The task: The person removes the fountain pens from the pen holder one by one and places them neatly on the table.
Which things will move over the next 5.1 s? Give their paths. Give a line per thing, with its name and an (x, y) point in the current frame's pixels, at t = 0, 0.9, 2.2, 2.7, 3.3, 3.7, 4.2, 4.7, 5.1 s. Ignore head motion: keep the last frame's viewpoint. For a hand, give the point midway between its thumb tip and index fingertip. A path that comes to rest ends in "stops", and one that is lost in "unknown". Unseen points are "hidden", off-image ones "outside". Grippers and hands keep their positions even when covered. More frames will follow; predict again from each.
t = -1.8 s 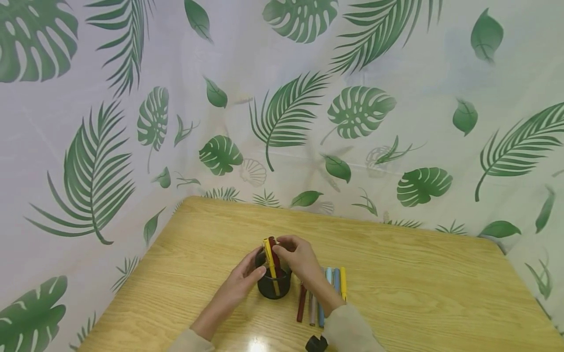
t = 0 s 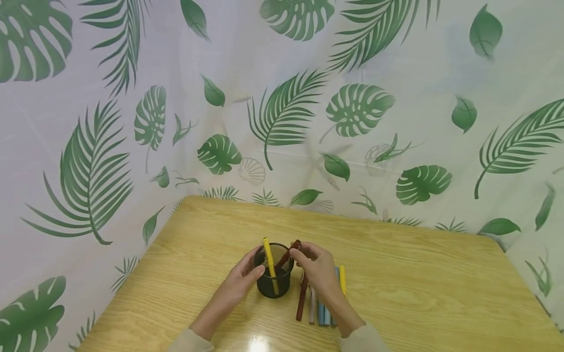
dark red fountain pen: (286, 257) (296, 253) (310, 252) (321, 247) (347, 256) (368, 264) (377, 274) (371, 283) (365, 287)
right hand: (298, 241) (315, 240) (329, 239) (338, 236) (360, 236) (376, 240) (384, 246) (376, 254) (370, 258)

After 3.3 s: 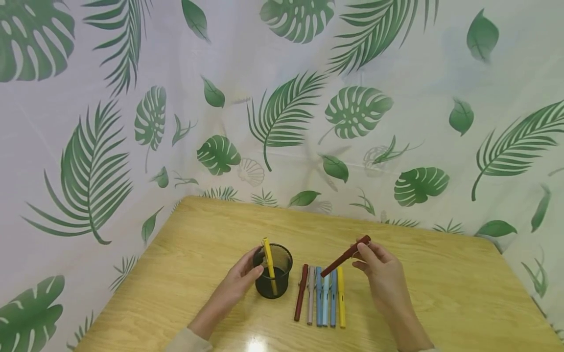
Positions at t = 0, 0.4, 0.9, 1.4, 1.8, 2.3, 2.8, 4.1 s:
dark red fountain pen: (345, 256) (366, 265) (374, 274) (368, 284) (362, 288) (357, 295) (354, 297) (350, 301)
right hand: (358, 237) (374, 241) (382, 247) (374, 255) (368, 258) (361, 264) (358, 265) (355, 269)

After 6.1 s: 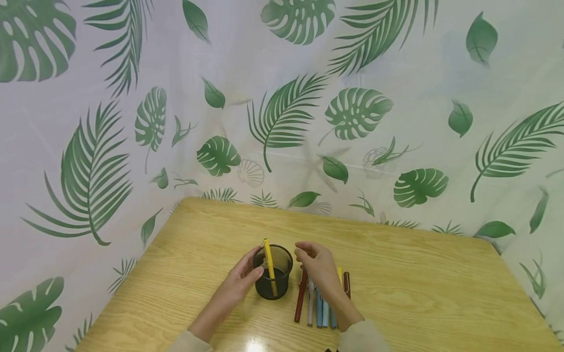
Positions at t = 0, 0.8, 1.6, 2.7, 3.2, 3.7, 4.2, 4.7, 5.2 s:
yellow fountain pen: (271, 266) (270, 265) (273, 266) (283, 261) (286, 260) (292, 258) (295, 258) (301, 257) (307, 256)
right hand: (303, 242) (279, 235) (275, 240) (299, 243) (306, 242) (314, 243) (318, 244) (324, 243) (329, 243)

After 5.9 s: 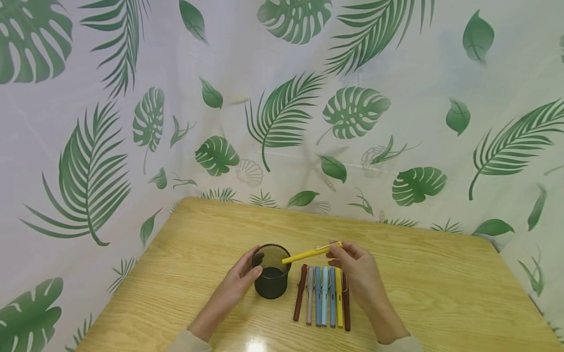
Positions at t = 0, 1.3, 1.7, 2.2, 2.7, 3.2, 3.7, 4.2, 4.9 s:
yellow fountain pen: (312, 252) (352, 265) (369, 270) (385, 275) (384, 282) (376, 291) (370, 295) (365, 298) (361, 303)
right hand: (333, 240) (365, 240) (379, 244) (391, 247) (390, 254) (381, 260) (374, 263) (369, 264) (364, 268)

